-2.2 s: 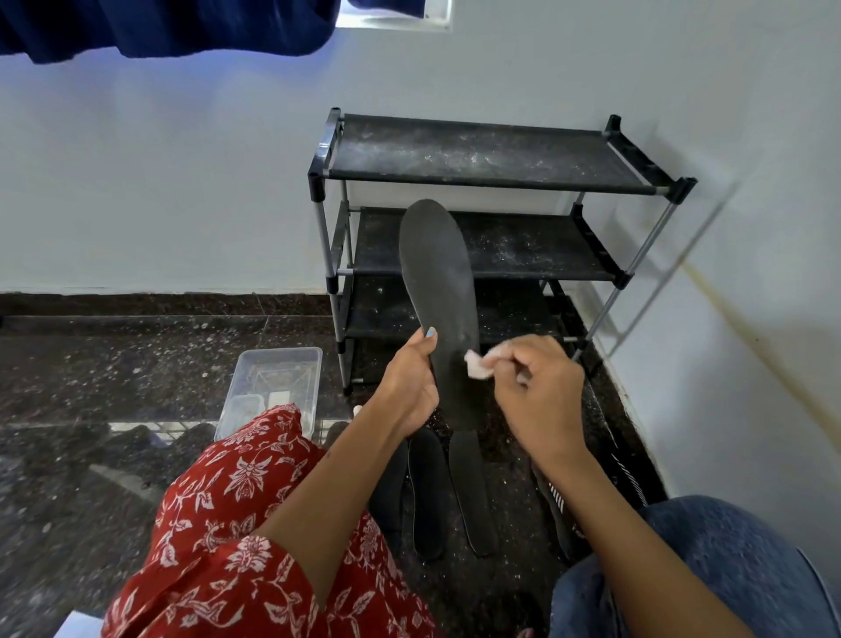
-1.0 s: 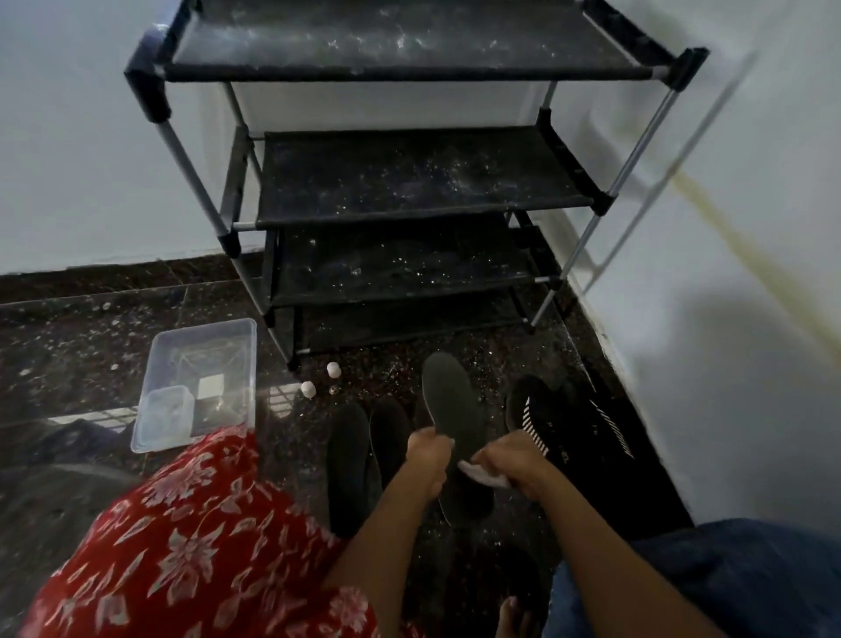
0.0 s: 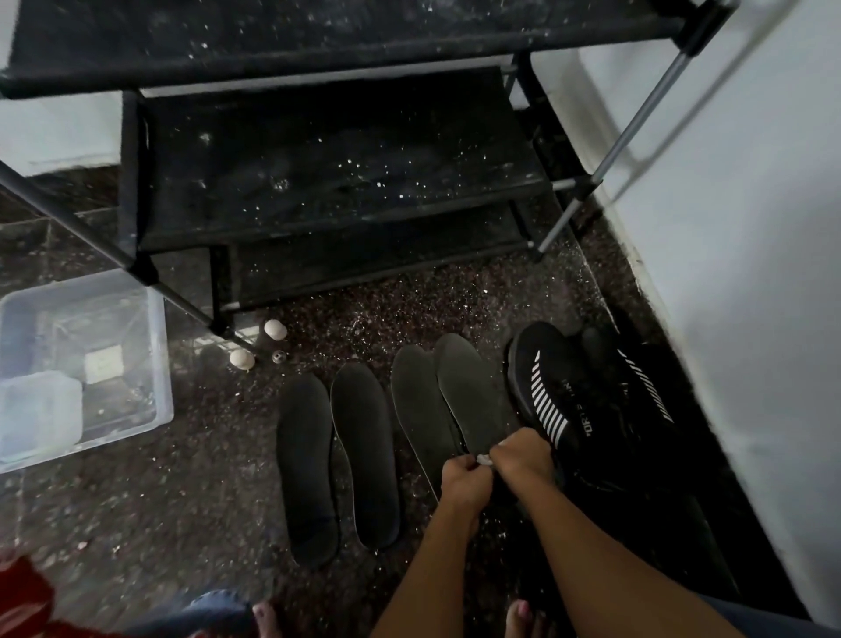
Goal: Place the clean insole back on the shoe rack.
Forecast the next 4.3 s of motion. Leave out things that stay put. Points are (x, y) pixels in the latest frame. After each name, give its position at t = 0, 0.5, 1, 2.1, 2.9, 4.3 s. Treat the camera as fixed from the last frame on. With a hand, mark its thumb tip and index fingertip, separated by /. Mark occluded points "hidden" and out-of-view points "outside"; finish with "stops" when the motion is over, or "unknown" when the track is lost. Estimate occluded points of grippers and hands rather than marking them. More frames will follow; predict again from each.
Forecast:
white wet wipe: (484, 459) (452, 423) outside (22, 422) (41, 421) (41, 421)
left hand: (498, 468)/(503, 470) (426, 424)/(431, 436) outside outside (27, 348)/(53, 361) (637, 511)/(607, 474)
right hand: (494, 451)/(499, 450) (464, 431)/(465, 422) outside (10, 426)/outside (4, 334)/(14, 364) (659, 493)/(665, 463)

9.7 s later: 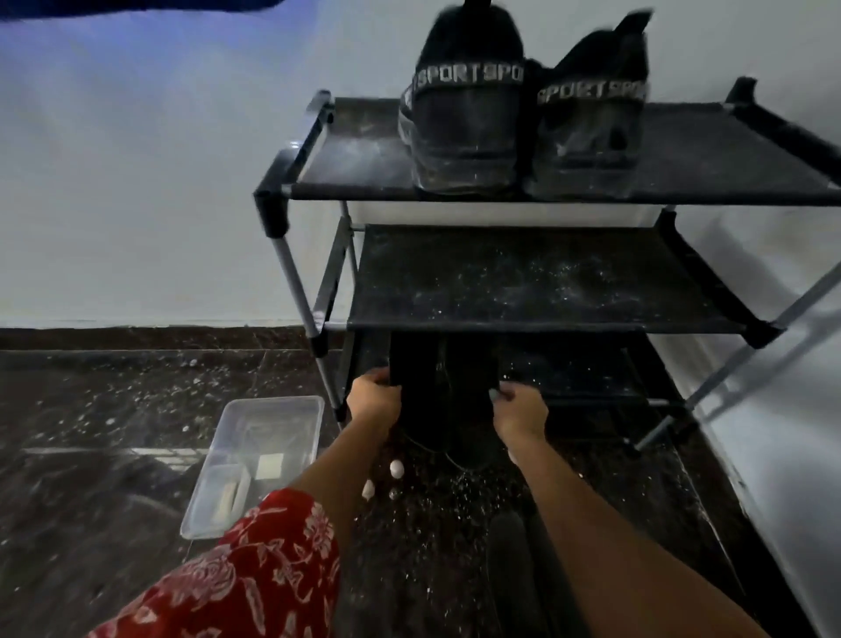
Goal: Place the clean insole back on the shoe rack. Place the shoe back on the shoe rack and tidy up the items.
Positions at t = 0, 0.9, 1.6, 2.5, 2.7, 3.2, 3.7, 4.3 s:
dark grey insole: (552, 572) (552, 572) (565, 608) (586, 419) (570, 372) (551, 358) (549, 351) (553, 364)
dark grey insole: (513, 579) (513, 579) (514, 597) (538, 422) (528, 371) (514, 363) stops
black insole: (415, 388) (416, 367) stops
black insole: (470, 397) (462, 368) stops
left hand: (398, 388)/(393, 373) (442, 414)/(418, 400) (535, 634)/(476, 607) (527, 434)/(520, 420) (511, 369)/(512, 370) (495, 363)/(493, 358) (474, 340)/(464, 341) (293, 466)/(264, 457)
right hand: (495, 392)/(496, 386) (527, 412)/(541, 409) (565, 628)/(608, 620) (615, 438)/(617, 434) (590, 374)/(591, 371) (563, 362)/(574, 360) (547, 354)/(567, 349) (377, 446)/(399, 459)

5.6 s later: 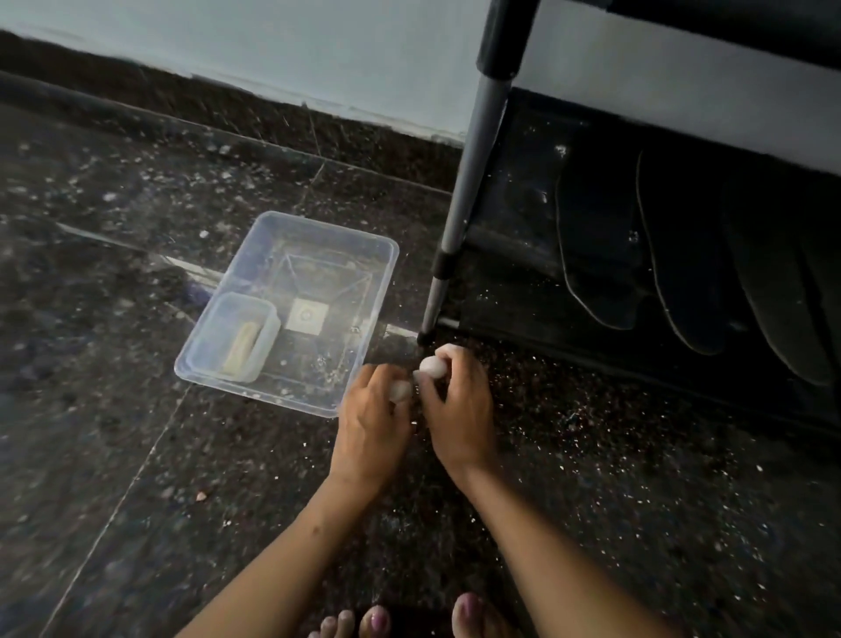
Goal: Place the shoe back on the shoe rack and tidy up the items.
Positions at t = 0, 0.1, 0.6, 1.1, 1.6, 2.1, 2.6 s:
small white ball: (401, 391) (367, 383) (308, 368) (303, 372) (298, 376) (298, 376) hidden
small white ball: (432, 367) (413, 350) (323, 345) (301, 341) stops
small dark marble: (477, 406) (477, 406) (477, 406) (477, 406) (475, 405) (448, 389) (318, 357)
left hand: (401, 391)/(402, 380) (367, 391)/(370, 368) (303, 367)/(303, 362) (298, 365)/(296, 352) (455, 412)/(458, 394) (440, 386)/(438, 367) (287, 369)/(285, 343)
right hand: (420, 371)/(433, 357) (403, 357)/(413, 339) (319, 335)/(317, 326) (321, 334)/(312, 306) (470, 418)/(476, 396) (432, 389)/(430, 372) (295, 351)/(315, 353)

